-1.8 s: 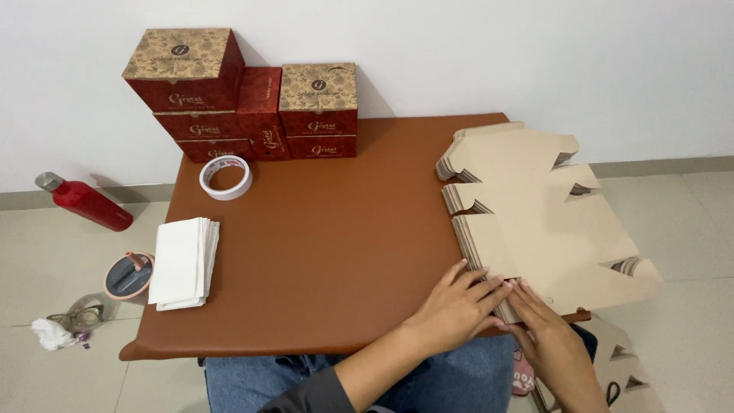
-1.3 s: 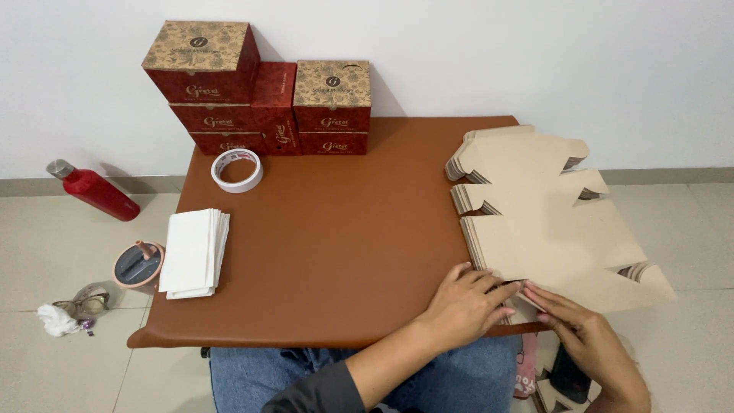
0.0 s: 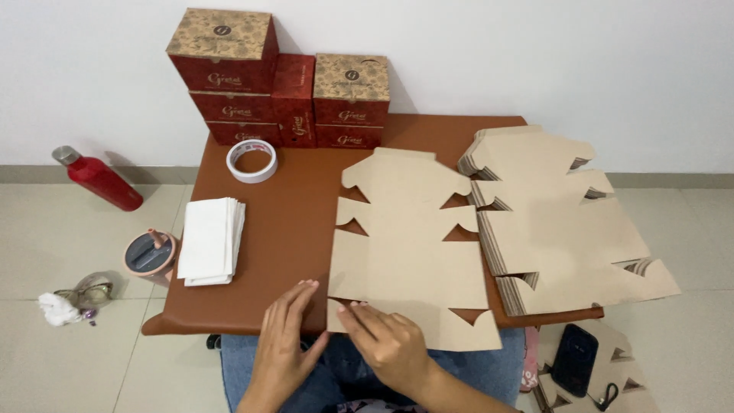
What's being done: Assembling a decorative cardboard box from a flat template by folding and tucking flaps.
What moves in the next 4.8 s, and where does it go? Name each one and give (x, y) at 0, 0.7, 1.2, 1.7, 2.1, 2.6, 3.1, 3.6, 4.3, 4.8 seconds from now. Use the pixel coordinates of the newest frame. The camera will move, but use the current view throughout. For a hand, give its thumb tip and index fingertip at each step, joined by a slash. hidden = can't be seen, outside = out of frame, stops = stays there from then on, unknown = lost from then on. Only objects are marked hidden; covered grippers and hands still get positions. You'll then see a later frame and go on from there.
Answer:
red and tan cardboard box template: (407, 243) (363, 233) (357, 226) (361, 224) (364, 248) (372, 255) (361, 249) (361, 246) (364, 246) (368, 250)
left hand: (325, 339)/(314, 284) (308, 295)/(308, 299) (315, 289)/(337, 266) (326, 291)/(324, 256) (316, 337)/(329, 286) (302, 278)/(305, 269) (306, 264)/(298, 226) (325, 270)/(326, 237) (318, 255)/(299, 202) (289, 259)/(314, 241)
right hand: (353, 330)/(345, 309) (416, 299)/(411, 288) (390, 296)/(396, 262) (345, 310)/(358, 261) (420, 335)/(421, 283) (444, 277)/(435, 275) (419, 257)/(442, 226) (313, 313)/(331, 260) (417, 245)/(427, 199) (436, 247)/(405, 227)

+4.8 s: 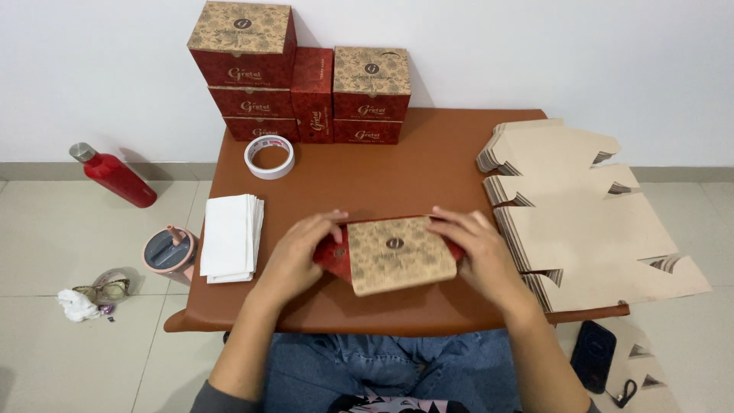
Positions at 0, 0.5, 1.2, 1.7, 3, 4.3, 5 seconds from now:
left hand: (312, 261)/(338, 244) (338, 262)/(328, 249) (353, 260)/(348, 228) (350, 258)/(354, 226) (386, 258)/(377, 225) (390, 254)/(356, 190) (346, 231)/(324, 191)
right hand: (459, 248)/(429, 228) (443, 254)/(439, 254) (350, 273)/(369, 234) (426, 253)/(442, 224) (389, 276)/(406, 235) (392, 284)/(404, 239) (437, 233)/(478, 189)

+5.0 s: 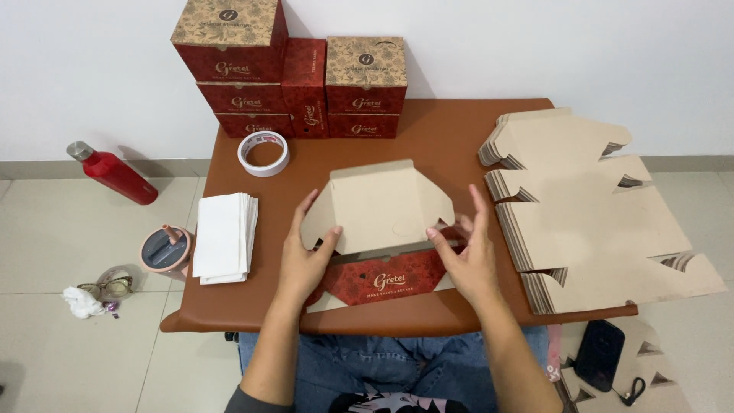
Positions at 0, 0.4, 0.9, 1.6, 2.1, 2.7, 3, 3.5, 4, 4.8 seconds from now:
red and tan cardboard box template: (382, 247) (356, 230) (356, 249) (373, 247) (375, 252) (375, 250) (380, 245) (382, 240) (385, 241) (389, 244)
left hand: (338, 231)/(316, 191) (297, 206)/(288, 200) (288, 280)/(260, 257) (354, 323)/(336, 269) (355, 337)/(359, 284) (354, 306)/(335, 264) (349, 270)/(328, 232) (346, 293)/(330, 256) (338, 238)/(319, 207) (397, 298)/(336, 239)
right hand: (432, 232)/(473, 186) (391, 283)/(382, 258) (493, 243)/(463, 229) (372, 324)/(364, 313) (386, 186)/(382, 189) (363, 214)/(348, 197) (354, 276)/(350, 240) (352, 274)/(351, 237) (353, 274)/(351, 237) (391, 272)/(400, 232)

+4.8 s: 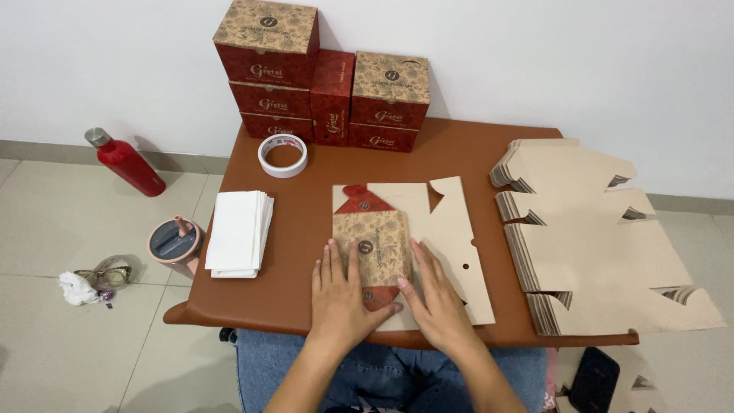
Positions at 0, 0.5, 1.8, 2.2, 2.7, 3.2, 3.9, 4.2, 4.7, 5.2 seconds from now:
red and tan cardboard box template: (401, 252) (401, 243) (389, 244) (388, 257) (391, 255) (393, 258) (390, 256) (390, 256) (387, 247) (388, 245)
left hand: (403, 307)/(349, 242) (330, 254)/(325, 259) (328, 233)/(306, 199) (330, 249)/(302, 212) (335, 279)/(312, 242) (409, 368)/(403, 298) (406, 352)/(410, 303) (402, 344)/(392, 280) (387, 302)/(397, 257) (393, 303)/(401, 274)
right hand: (402, 280)/(414, 241) (417, 306)/(427, 261) (439, 298)/(437, 276) (440, 296)/(438, 281) (441, 323)/(439, 279) (491, 317)/(479, 297) (475, 322)/(474, 296) (471, 353)/(481, 301) (458, 284)/(487, 285) (443, 317)/(450, 280)

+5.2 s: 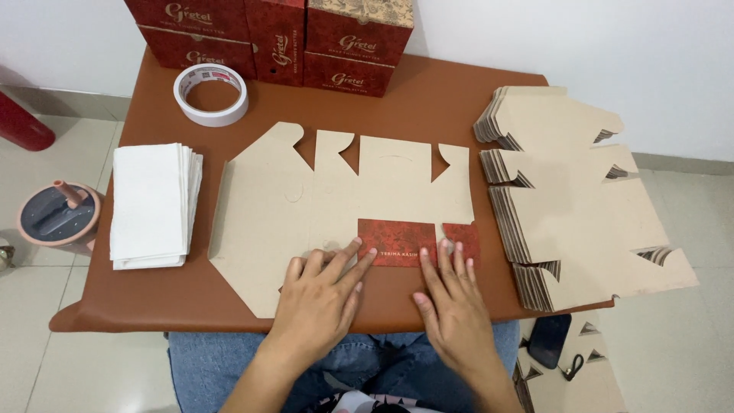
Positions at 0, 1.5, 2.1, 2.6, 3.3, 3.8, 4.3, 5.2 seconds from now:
red and tan cardboard box template: (350, 212) (341, 211) (338, 219) (350, 215) (351, 221) (356, 228) (355, 215) (349, 210)
left hand: (359, 284)/(367, 248) (302, 271)/(306, 251) (247, 291)/(251, 255) (226, 281)/(260, 266) (259, 299)/(249, 249) (236, 205)/(222, 159) (278, 203)/(253, 161) (382, 350)/(373, 312)
right hand: (417, 293)/(423, 251) (318, 313)/(312, 266) (327, 325)/(314, 285) (282, 328)/(263, 287) (431, 266)/(467, 207) (394, 351)/(391, 310) (322, 342)/(324, 301) (384, 345)/(391, 299)

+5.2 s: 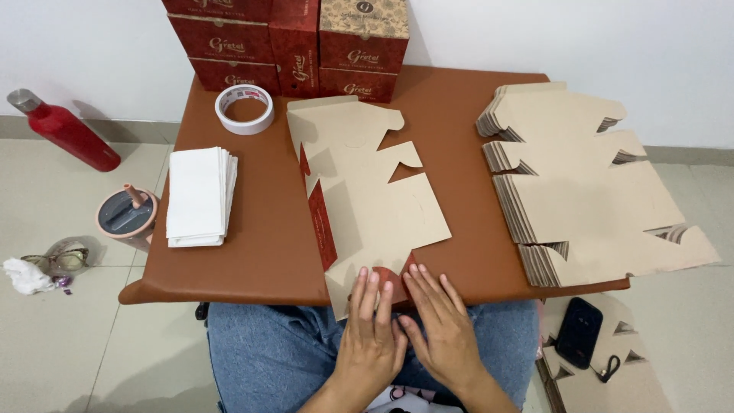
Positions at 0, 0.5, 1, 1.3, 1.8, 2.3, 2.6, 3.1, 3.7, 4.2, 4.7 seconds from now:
red and tan cardboard box template: (365, 197) (364, 198) (386, 211) (382, 210) (362, 203) (359, 206) (358, 203) (360, 211) stops
left hand: (400, 324)/(389, 283) (398, 319)/(394, 272) (366, 315)/(382, 282) (381, 333)/(369, 279) (369, 290)/(331, 228) (369, 289)/(363, 237) (367, 289)/(361, 239) (361, 279)/(355, 259) (365, 281)/(355, 259) (365, 283)/(356, 264) (369, 283)/(361, 263)
right hand: (401, 317)/(406, 275) (402, 307)/(404, 260) (444, 303)/(443, 283) (449, 299)/(454, 271) (365, 309)/(373, 257) (370, 259)/(384, 216) (392, 282)/(394, 235) (418, 243)/(413, 210) (389, 249)/(409, 207) (468, 207)/(471, 191) (462, 186)/(452, 154)

